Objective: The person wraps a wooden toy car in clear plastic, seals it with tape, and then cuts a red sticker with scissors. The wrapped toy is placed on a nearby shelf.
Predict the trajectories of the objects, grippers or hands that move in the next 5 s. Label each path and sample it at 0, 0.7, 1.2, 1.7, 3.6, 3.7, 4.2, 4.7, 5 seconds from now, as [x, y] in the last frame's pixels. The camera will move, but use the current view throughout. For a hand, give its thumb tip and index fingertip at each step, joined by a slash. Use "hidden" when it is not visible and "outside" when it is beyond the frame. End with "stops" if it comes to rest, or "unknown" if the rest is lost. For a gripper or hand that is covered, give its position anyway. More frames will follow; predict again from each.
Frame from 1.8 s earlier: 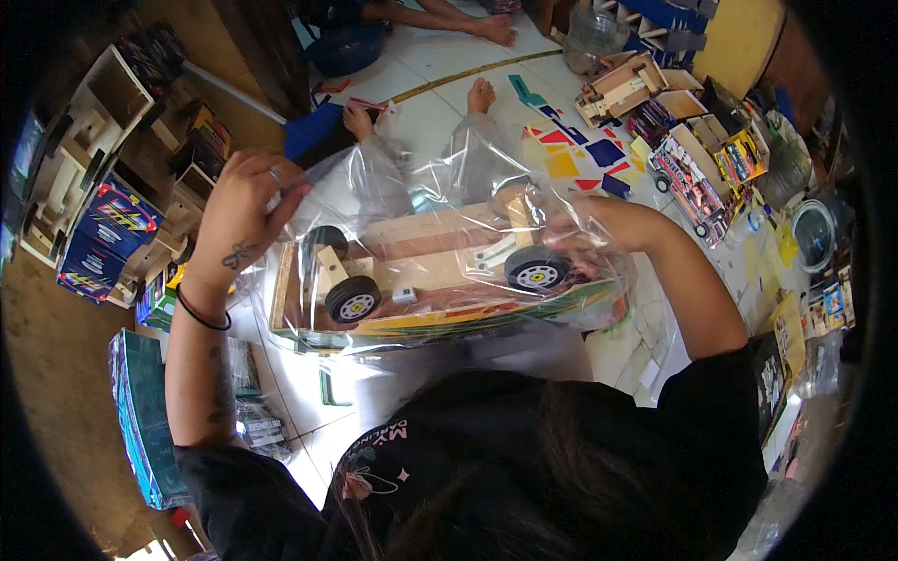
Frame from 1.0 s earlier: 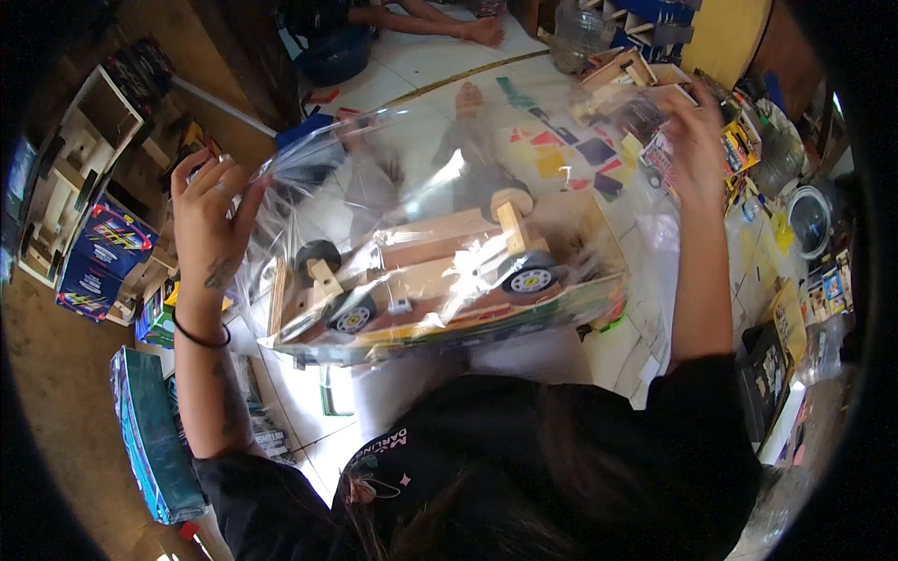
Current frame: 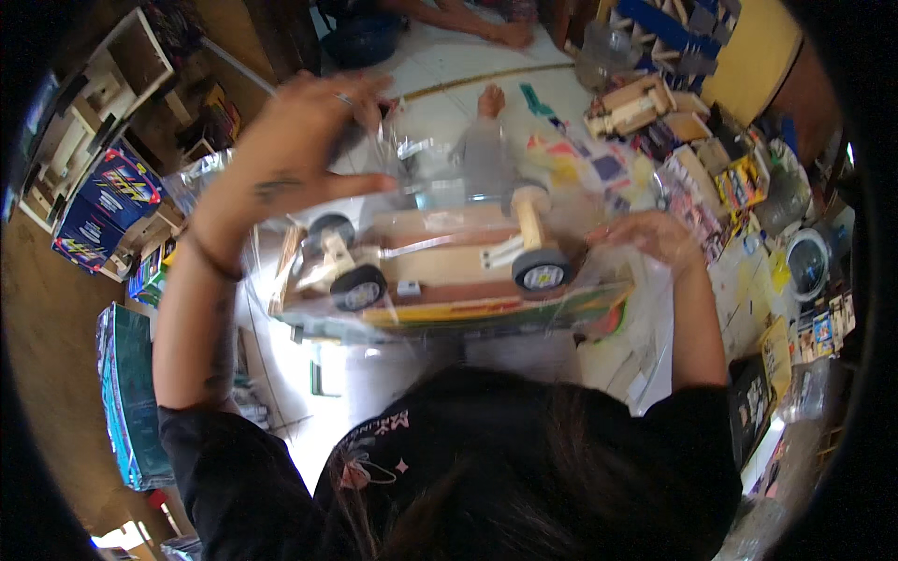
yellow and green wooden toy bus: [449, 269] [445, 269] [450, 276] [469, 269] [492, 243] [521, 276] [516, 239] [377, 217] [354, 236]
clear plastic bag: [456, 238] [433, 216] [441, 253] [483, 236] [418, 186] [482, 243] [401, 211] [326, 175] [297, 210]
left hand: [370, 173]/[371, 107] [399, 116]/[382, 114] [418, 195]/[384, 185] [381, 107]/[358, 114] [490, 61]/outside [531, 125]/[478, 46] [322, 167]/[361, 165] [221, 212]/[251, 187] [232, 266]/[256, 249]
right hand: [634, 250]/[611, 239] [547, 292]/[536, 185] [541, 270]/[532, 187] [653, 219]/[603, 218] unknown

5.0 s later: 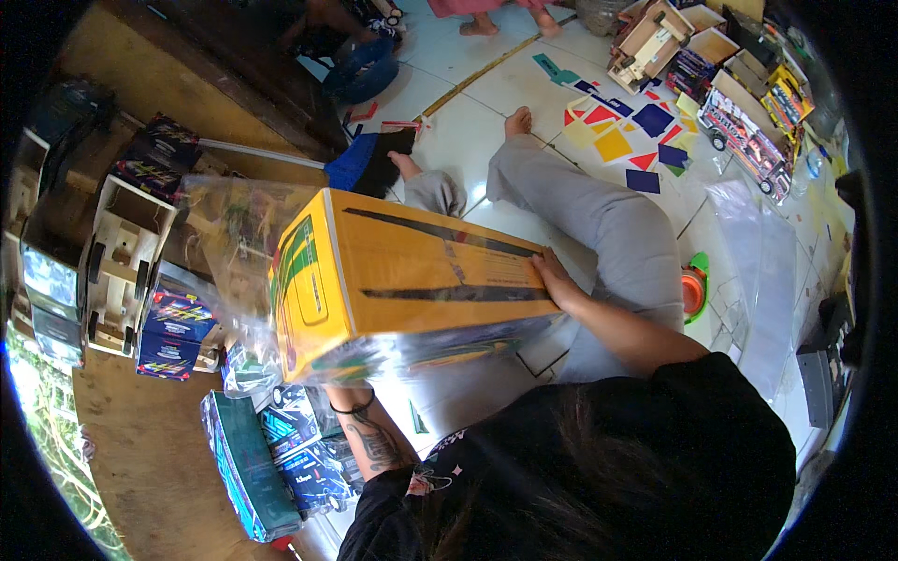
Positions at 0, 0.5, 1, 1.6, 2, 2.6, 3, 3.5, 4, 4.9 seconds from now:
yellow and green wooden toy bus: [414, 288] [414, 279] [440, 266] [447, 259] [446, 246] [420, 230] [439, 271] [450, 275] [459, 252] [458, 306]
clear plastic bag: [351, 280] [351, 276] [387, 265] [398, 271] [402, 252] [323, 300] [322, 297] [298, 293] [309, 312] [300, 315]
left hand: [308, 348]/[325, 325] [332, 370]/[341, 346] [295, 355]/[304, 303] [313, 338]/[315, 270] [319, 338]/[275, 309] [532, 251]/[447, 183] [490, 272]/[405, 235] [482, 268]/[395, 228] [529, 276]/[410, 195] [458, 260]/[374, 215]
right hand: [525, 249]/[532, 240] [452, 266]/[455, 208] [436, 172]/[419, 23] outside [372, 96]/[367, 87] [364, 116]/[368, 94] [431, 35]/outside [352, 132]/[281, 115] [354, 163]/[355, 145] [430, 179]/[402, 169]

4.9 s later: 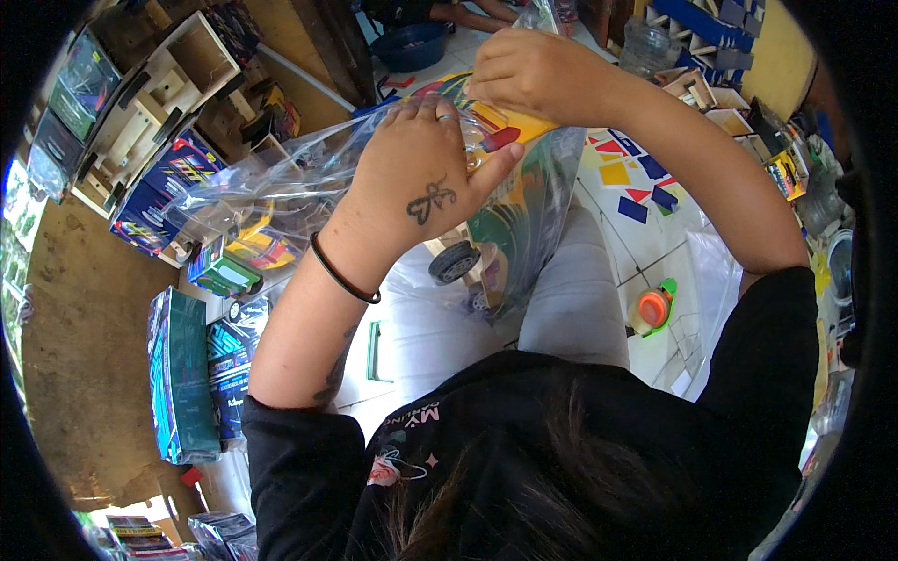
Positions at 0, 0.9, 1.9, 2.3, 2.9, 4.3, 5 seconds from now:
yellow and green wooden toy bus: [491, 203] [509, 196] [488, 131] [490, 129] [484, 134] [465, 165] [472, 168]
clear plastic bag: [344, 175] [362, 182] [399, 172] [394, 176] [387, 190] [361, 207] [380, 189]
green and orange tape dispenser: [652, 309] [652, 309] [658, 317] [678, 304] [658, 10] [409, 49] [610, 310]
left hand: [512, 155]/[442, 118] [508, 147]/[480, 130] [506, 191]/[471, 138] [507, 192]/[472, 136] [508, 184]/[481, 140] [526, 186]/[506, 164] [514, 166]/[497, 150]
right hand: [499, 105]/[479, 91] [524, 133]/[496, 115] [656, 327]/[665, 328] [690, 308]/[682, 300] [729, 21]/outside [422, 22]/[438, 26] [686, 325]/[674, 235]

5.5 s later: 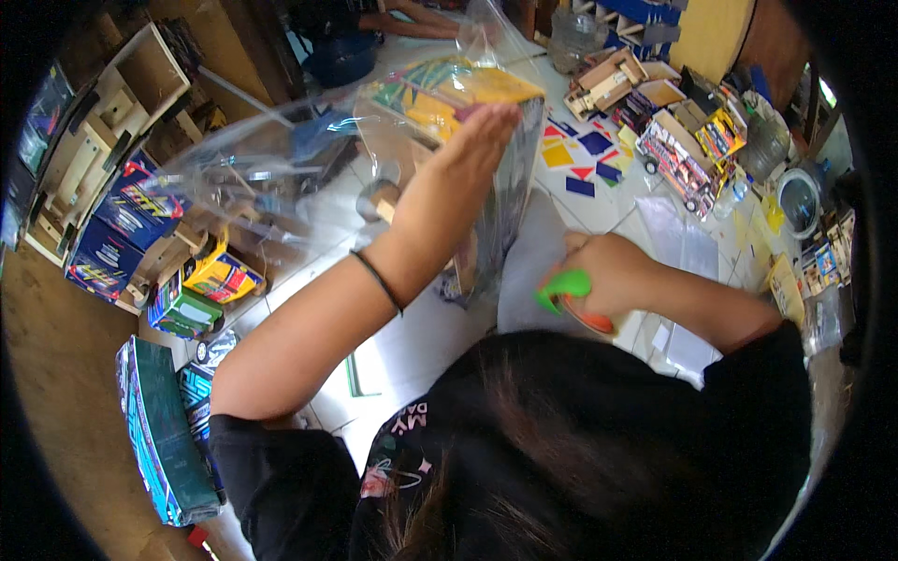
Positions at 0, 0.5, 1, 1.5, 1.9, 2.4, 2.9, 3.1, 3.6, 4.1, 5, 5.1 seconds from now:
yellow and green wooden toy bus: [449, 154] [455, 157] [450, 150] [406, 184] [473, 199] [453, 211] [443, 224] [442, 211] [437, 212] [448, 217] [440, 216] [438, 216]
clear plastic bag: [372, 161] [403, 158] [391, 153] [383, 149] [443, 198] [440, 212] [435, 216] [435, 199] [432, 202] [443, 209] [422, 214] [420, 214]
green and orange tape dispenser: [575, 297] [632, 289] stops
left hand: [480, 181]/[514, 128] [400, 310]/[431, 225] [228, 122]/[212, 110] outside [236, 225]/[219, 254] [231, 256]/[234, 269] [403, 185]/[389, 154] [409, 163]/[407, 170] [411, 152]/[406, 158] [427, 163]/[424, 171] [249, 250]/[244, 256] [217, 253]/[216, 257]
right hand: [584, 278]/[557, 251] [639, 285]/[653, 279] [450, 261]/[486, 168] [522, 198]/[524, 201] [556, 120]/[554, 119] [598, 123]/[595, 118] [441, 161]/[438, 147] [458, 148]/[459, 142] [443, 165]/[443, 159] [496, 154]/[497, 145] [445, 168]/[448, 167] [442, 167]/[447, 168]

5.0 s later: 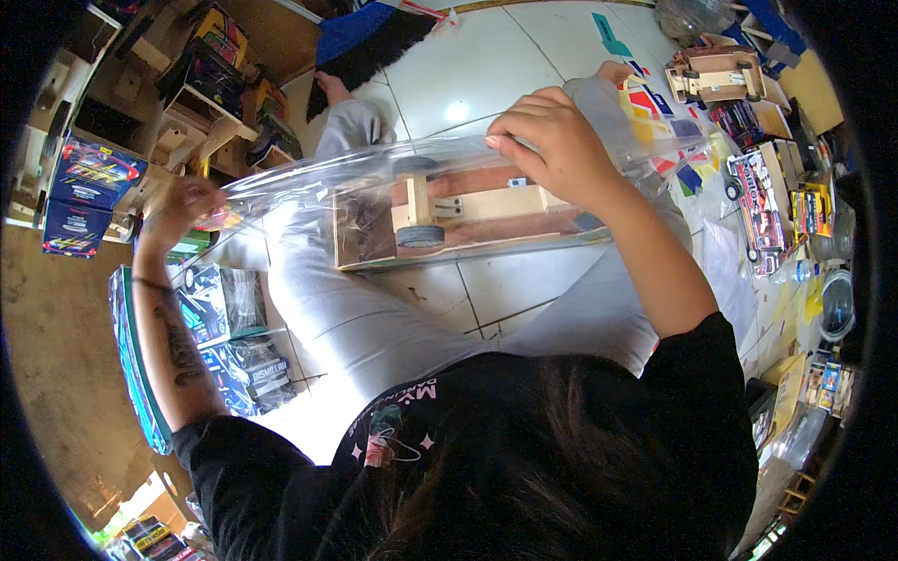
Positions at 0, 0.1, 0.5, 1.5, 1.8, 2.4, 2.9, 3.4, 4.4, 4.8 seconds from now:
yellow and green wooden toy bus: [470, 213] [468, 213] [480, 209] [504, 208] [490, 209] [468, 218] [482, 214] [487, 214] [480, 219] [474, 211]
clear plastic bag: [449, 189] [447, 189] [465, 187] [493, 189] [485, 192] [445, 196] [474, 194] [478, 198] [468, 200] [455, 194]
left hand: [224, 201]/[221, 204] [189, 203]/[190, 203] [464, 149]/[462, 136] [467, 158]/[467, 155] [467, 162]/[467, 159] [193, 199]/[189, 196] [478, 151]/[475, 153] [467, 164]/[464, 155] [450, 187]/[450, 173] [215, 219]/[213, 219]
right hand: [496, 143]/[502, 140] [492, 141]/[499, 140] [499, 139]/[503, 133] [723, 169]/[720, 157] [597, 148]/[595, 91] [500, 160]/[503, 153] [504, 154]/[501, 140] [492, 170]/[497, 163] [494, 180]/[500, 170] [491, 169]/[499, 166]

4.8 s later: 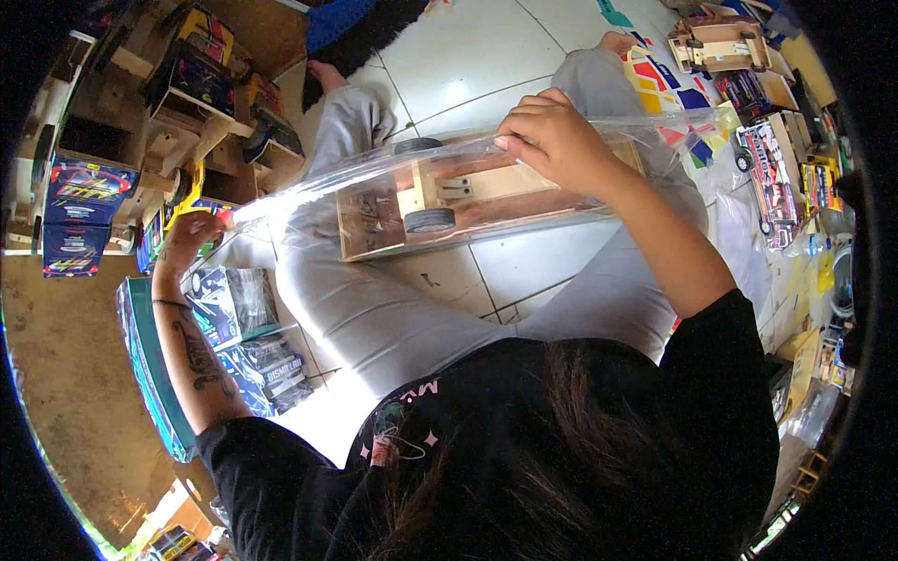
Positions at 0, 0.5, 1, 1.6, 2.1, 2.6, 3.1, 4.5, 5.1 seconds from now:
yellow and green wooden toy bus: [484, 192] [492, 193] [495, 192] [507, 185] [496, 189] [488, 192] [493, 186] [487, 154] [473, 159]
clear plastic bag: [463, 175] [481, 175] [485, 176] [503, 171] [487, 174] [466, 175] [487, 172] [486, 147] [452, 158]
green and orange tape dispenser: [676, 324] [676, 324] [676, 324] [676, 324] hidden hidden hidden [730, 304] [456, 79]
left hand: [215, 221]/[214, 221] [487, 150]/[479, 141] [485, 145]/[477, 138] [488, 160]/[482, 156] [479, 170]/[470, 157] [206, 188]/[198, 193] [481, 164]/[478, 157] [497, 116]/[483, 127] [497, 128]/[494, 133]
right hand: [501, 147]/[508, 143] [504, 143]/[509, 136] [509, 161]/[511, 151] [729, 145]/[727, 133] [509, 161]/[513, 153] [506, 157]/[509, 152] [511, 159]/[515, 147] [736, 313]/[727, 303] [490, 52]/[487, 40]

